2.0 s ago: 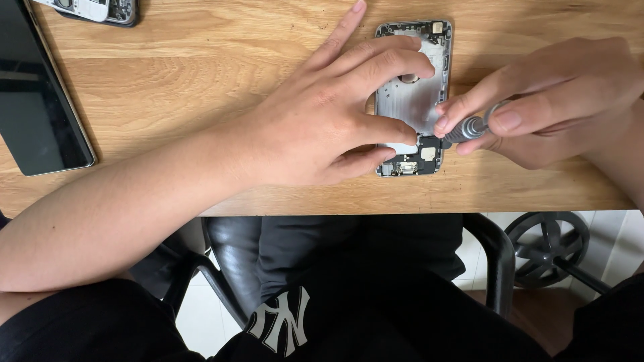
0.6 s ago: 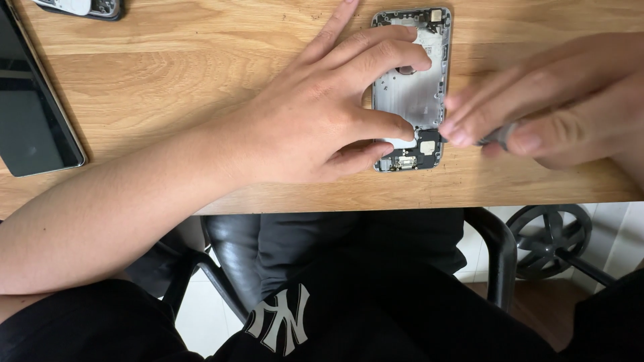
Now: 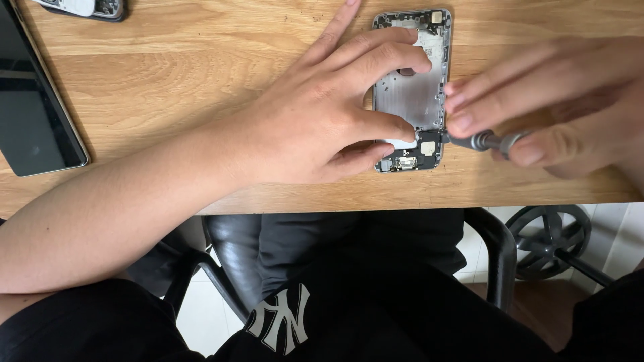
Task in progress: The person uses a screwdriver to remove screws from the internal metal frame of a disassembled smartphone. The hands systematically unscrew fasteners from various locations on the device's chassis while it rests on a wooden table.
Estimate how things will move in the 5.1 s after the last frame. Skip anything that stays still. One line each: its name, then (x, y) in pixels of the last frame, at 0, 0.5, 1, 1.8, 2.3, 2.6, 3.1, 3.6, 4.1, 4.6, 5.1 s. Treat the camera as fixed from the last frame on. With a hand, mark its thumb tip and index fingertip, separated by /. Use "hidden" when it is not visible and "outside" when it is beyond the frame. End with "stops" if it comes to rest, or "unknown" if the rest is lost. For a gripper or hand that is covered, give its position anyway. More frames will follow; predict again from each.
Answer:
gray precision screwdriver: (483, 141) (471, 135) (456, 52) (439, 47) (471, 74) (468, 74) (466, 74) (464, 75) (468, 74) (473, 68) (471, 69)
left hand: (397, 150)/(407, 142) (393, 153)/(414, 52) (393, 170)/(404, 26) (398, 167)/(406, 34) (400, 110)/(398, 103) (399, 107)/(401, 102) (404, 110)/(406, 101) (404, 112)/(407, 102) (403, 118)/(411, 93) (402, 112)/(400, 104) (404, 111)/(400, 106)
right hand: (503, 158)/(495, 140) (482, 146)/(467, 136) (427, 85)/(421, 66) (420, 65)/(423, 53) (535, 55)/(440, 78) (526, 58)/(440, 72) (524, 49)/(439, 69) (508, 67)/(439, 77) (525, 52)/(439, 73) (533, 35)/(442, 69) (529, 35)/(439, 70)

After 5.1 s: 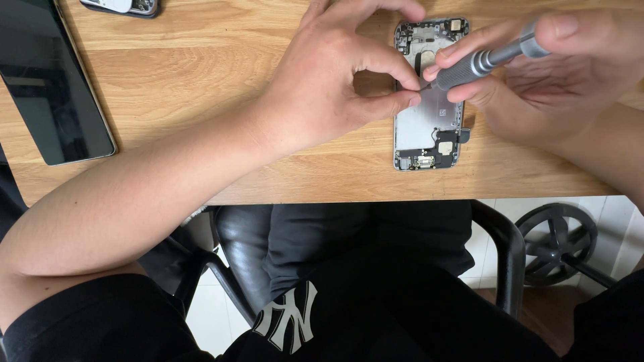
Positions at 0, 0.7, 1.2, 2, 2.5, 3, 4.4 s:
gray precision screwdriver: (482, 62) (490, 62) (499, 62) (495, 71) (479, 122) (461, 152) (452, 154)
left hand: (420, 99)/(417, 93) (419, 124)/(425, 100) (424, 117)/(420, 104) (416, 137)/(422, 90) (412, 114)/(414, 124) (391, 150)/(384, 152) (395, 153)/(390, 148)
right hand: (538, 27)/(449, 65) (451, 86)/(454, 73) (448, 81)/(458, 72) (463, 80)/(471, 103) (518, 122)/(456, 119) (491, 152)/(439, 149) (485, 172)/(443, 146)

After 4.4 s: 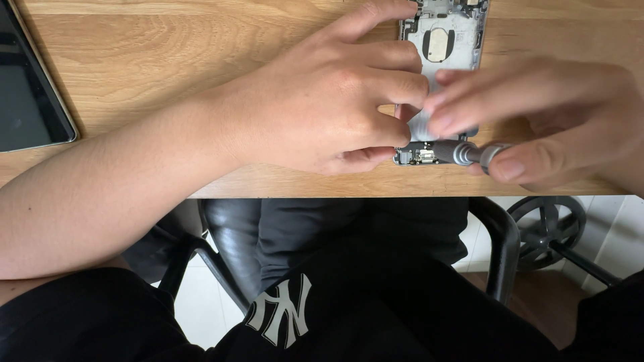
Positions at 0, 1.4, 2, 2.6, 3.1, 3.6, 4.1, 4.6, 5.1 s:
gray precision screwdriver: (462, 153) (471, 164) (484, 18) (469, 31) (542, 30) (537, 31) (536, 32) (464, 106) (429, 135)
left hand: (398, 150)/(393, 144) (354, 38)/(384, 74) (361, 37)/(399, 54) (369, 42)/(410, 48) (437, 91)/(432, 80) (440, 90)/(435, 83) (440, 89)/(435, 83) (370, 33)/(405, 60) (372, 42)/(396, 56)
right hand: (498, 175)/(452, 143) (491, 188)/(442, 154) (445, 47)/(449, 53) (453, 48)/(444, 74) (478, 54)/(495, 82) (467, 55)/(482, 52) (468, 56)/(541, 13) (477, 119)/(471, 97) (445, 137)/(444, 130)

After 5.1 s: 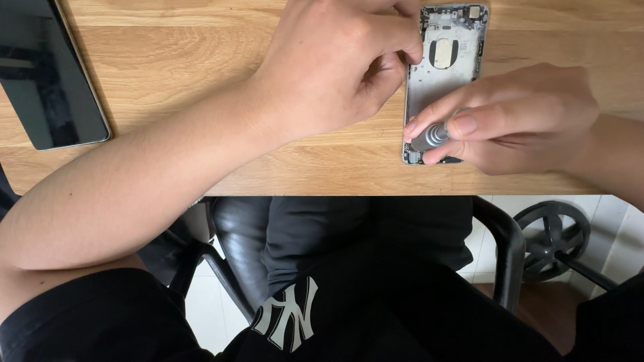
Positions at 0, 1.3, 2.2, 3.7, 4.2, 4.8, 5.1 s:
gray precision screwdriver: (436, 134) (433, 140) (456, 158) (472, 163) (474, 170) (490, 178) (479, 178)
left hand: (384, 50)/(406, 62) (381, 50)/(401, 61) (377, 61)/(399, 76) (381, 62)/(404, 74) stops
right hand: (450, 137)/(450, 127) (441, 138)/(443, 141) (489, 162)/(438, 151) (481, 185)/(518, 171) (504, 194)/(535, 163) (523, 207)/(464, 181) (509, 217)/(472, 166)

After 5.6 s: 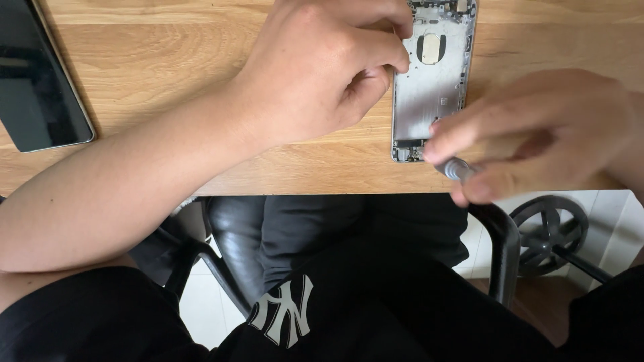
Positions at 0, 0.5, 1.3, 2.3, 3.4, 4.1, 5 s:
gray precision screwdriver: (456, 169) (484, 2) (537, 24) (532, 32) (523, 53) (430, 137) (429, 156)
left hand: (368, 55)/(386, 74) (373, 45)/(396, 72) (434, 104)/(425, 83) (435, 93)/(429, 84) (404, 73)/(420, 55) (389, 47)/(400, 52) (405, 57)/(402, 48)
right hand: (473, 185)/(437, 151) (459, 30)/(446, 28) (480, 48)/(490, 36) (475, 50)/(503, 51) (498, 94)/(468, 70) (448, 148)/(421, 138) (445, 181)/(454, 142)

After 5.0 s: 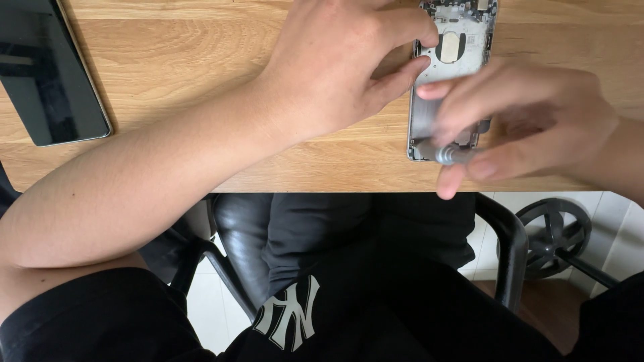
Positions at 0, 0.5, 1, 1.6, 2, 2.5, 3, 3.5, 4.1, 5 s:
gray precision screwdriver: (446, 154) (448, 143) (454, 154) (432, 142) outside (489, 5) (548, 12) (552, 7) (519, 36) (527, 40)
left hand: (423, 55)/(420, 46) (421, 57)/(419, 49) (416, 54)/(421, 47) (425, 63)/(430, 49) (404, 30)/(439, 6) (409, 43)/(436, 14) (453, 91)/(446, 70) (456, 80)/(454, 69) (453, 81)/(454, 67) (452, 80)/(445, 73)
right hand: (462, 179)/(472, 140) (472, 163)/(463, 152) (488, 174)/(442, 152) (465, 140)/(429, 150) (453, 24)/(457, 15) (461, 41)/outside (485, 41)/outside (492, 45)/outside (560, 30)/(491, 76) (503, 62)/(504, 61)

